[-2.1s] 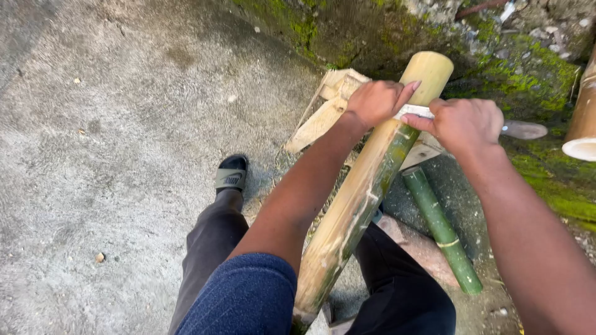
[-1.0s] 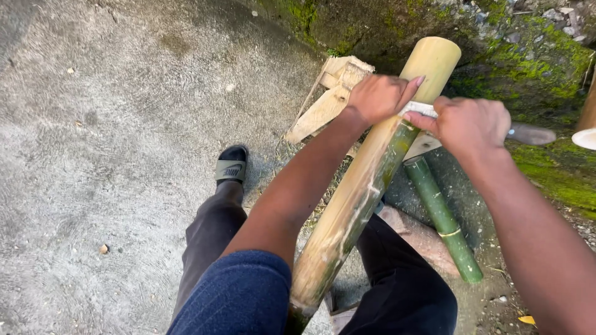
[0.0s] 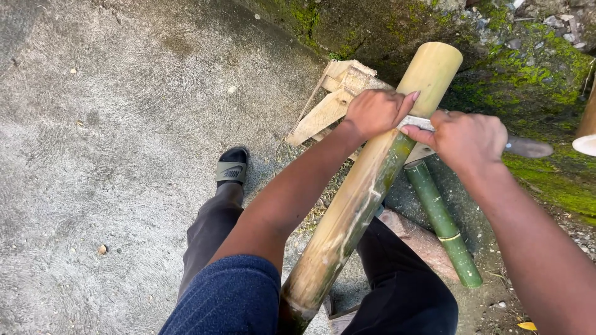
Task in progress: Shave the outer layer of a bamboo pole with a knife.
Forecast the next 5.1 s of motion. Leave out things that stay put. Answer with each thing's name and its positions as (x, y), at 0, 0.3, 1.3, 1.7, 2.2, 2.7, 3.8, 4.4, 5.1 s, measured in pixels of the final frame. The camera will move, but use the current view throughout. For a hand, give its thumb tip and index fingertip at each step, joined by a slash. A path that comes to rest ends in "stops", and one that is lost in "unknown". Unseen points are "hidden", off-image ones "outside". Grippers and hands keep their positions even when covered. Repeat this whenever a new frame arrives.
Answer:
wooden-handled knife: (426, 125) (418, 136) (421, 142) (434, 120) (416, 149) (442, 112) (439, 116) stops
left hand: (414, 97)/(394, 113) (404, 109)/(385, 124) (411, 117)/(393, 128) (424, 92)/(404, 106) (404, 123)/(383, 137) (434, 85)/(408, 98) (428, 87)/(405, 101) stops
right hand: (405, 133)/(441, 132) (398, 147)/(436, 144) (402, 151)/(437, 149) (413, 129)/(451, 131) (399, 161)/(436, 160) (422, 121)/(457, 123) (416, 129)/(456, 125) (420, 124)/(454, 126) (418, 124)/(452, 121)

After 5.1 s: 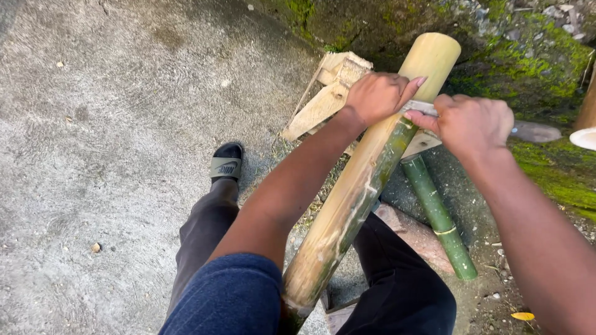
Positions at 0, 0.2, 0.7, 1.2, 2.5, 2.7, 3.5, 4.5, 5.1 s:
wooden-handled knife: (429, 109) (428, 108) (424, 112) (423, 111) (434, 111) (431, 114) (423, 131) (424, 103) (418, 180)
left hand: (418, 86)/(398, 96) (416, 84)/(398, 96) (414, 85)/(393, 102) (412, 87)/(393, 102) (425, 79)/(399, 97) (419, 83)/(395, 103) (411, 102)/(387, 114) (422, 72)/(393, 94) (406, 142)/(400, 161)
right hand: (410, 120)/(445, 116) (409, 118)/(443, 116) (407, 127)/(447, 127) (405, 123)/(440, 121) (414, 115)/(444, 119) (413, 120)/(443, 124) (403, 136)/(436, 139) (411, 108)/(433, 108) (493, 137)/(460, 155)

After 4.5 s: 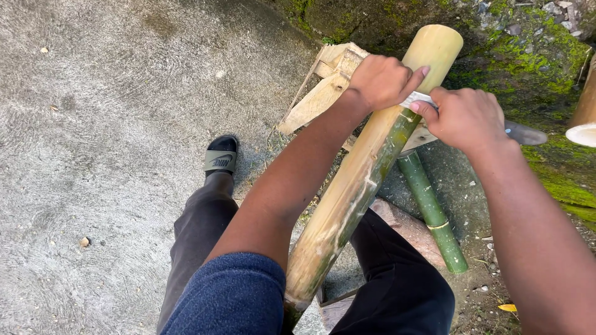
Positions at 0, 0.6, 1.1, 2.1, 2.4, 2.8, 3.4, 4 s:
wooden-handled knife: (426, 100) (420, 178) (357, 147) (394, 101) stops
left hand: (426, 69)/(395, 90) (411, 140)/(401, 158) (345, 140)/(307, 143) (393, 75)/(365, 100) (386, 73)/(363, 98) (384, 74)/(363, 97) (385, 75)/(363, 101) (384, 78)/(364, 104)
right hand: (413, 105)/(435, 106) (497, 138)/(463, 155) (540, 202)/(529, 197) (432, 83)/(433, 107) (433, 84)/(434, 108) (435, 85)/(435, 107) (436, 87)/(436, 108) (434, 91)/(435, 112)

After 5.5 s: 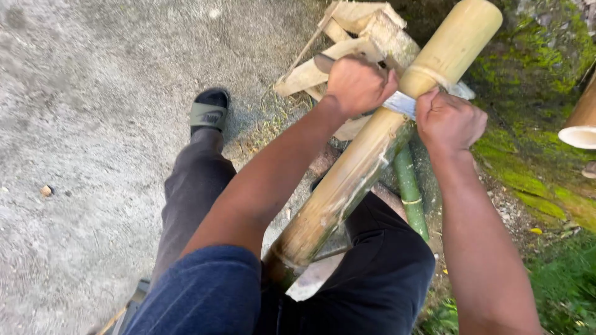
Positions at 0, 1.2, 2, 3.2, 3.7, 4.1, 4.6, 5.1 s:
wooden-handled knife: (395, 101) (404, 102) (374, 134) (404, 108) (389, 135) (373, 152) (355, 185) (390, 133)
left hand: (395, 72)/(366, 95) (406, 74)/(376, 92) (374, 109)/(347, 124) (414, 80)/(382, 100) (397, 111)/(365, 131) (381, 132)/(345, 147) (360, 165)/(332, 175) (395, 114)/(367, 120)
right hand: (437, 92)/(431, 118) (445, 91)/(439, 117) (410, 123)/(408, 150) (437, 97)/(431, 121) (417, 121)/(414, 145) (401, 139)/(398, 164) (382, 173)/(381, 191) (417, 119)/(415, 143)

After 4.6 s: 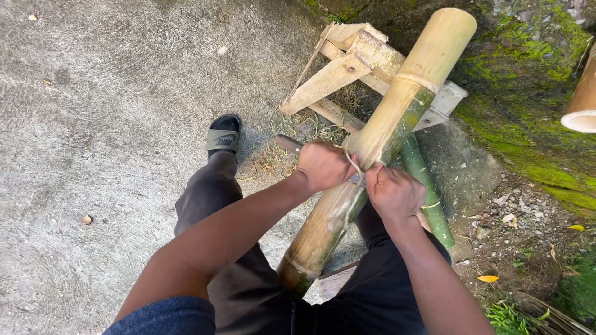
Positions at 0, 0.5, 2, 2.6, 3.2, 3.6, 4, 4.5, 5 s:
wooden-handled knife: (355, 178) (386, 123) (385, 146) (412, 93) (398, 115) (363, 174) (391, 143) (411, 94) (408, 105)
left hand: (358, 157)/(332, 170) (389, 104)/(363, 113) (388, 125)/(359, 136) (421, 67)/(392, 87) (406, 91)/(374, 113) (368, 154)/(341, 169) (396, 122)/(365, 136) (418, 66)/(392, 88) (414, 78)/(386, 102)
right hand: (381, 163)/(382, 181) (411, 106)/(413, 130) (408, 129)/(412, 152) (439, 69)/(436, 89) (422, 94)/(421, 120) (384, 159)/(385, 178) (414, 126)/(414, 148) (440, 71)/(438, 90) (433, 83)/(432, 102)

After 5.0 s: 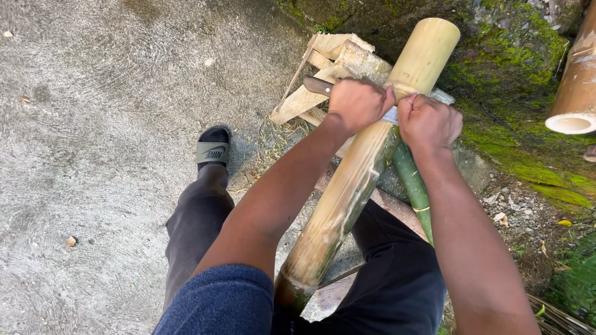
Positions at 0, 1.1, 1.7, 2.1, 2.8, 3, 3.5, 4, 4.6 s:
wooden-handled knife: (389, 114) (356, 172) (369, 152) (389, 106) (388, 113) (387, 116) (386, 124) (366, 159) (385, 119)
left hand: (393, 89)/(368, 112) (358, 152)/(333, 169) (370, 133)/(347, 146) (393, 81)/(368, 104) (393, 87)/(367, 110) (391, 92)/(366, 114) (388, 99)/(363, 122) (368, 138)/(340, 156) (387, 95)/(361, 116)
right hand: (411, 92)/(412, 110) (377, 155)/(379, 172) (392, 132)/(392, 156) (414, 83)/(412, 102) (412, 90)/(410, 110) (410, 96)/(410, 117) (407, 102)/(407, 122) (387, 141)/(389, 162) (409, 95)/(407, 119)

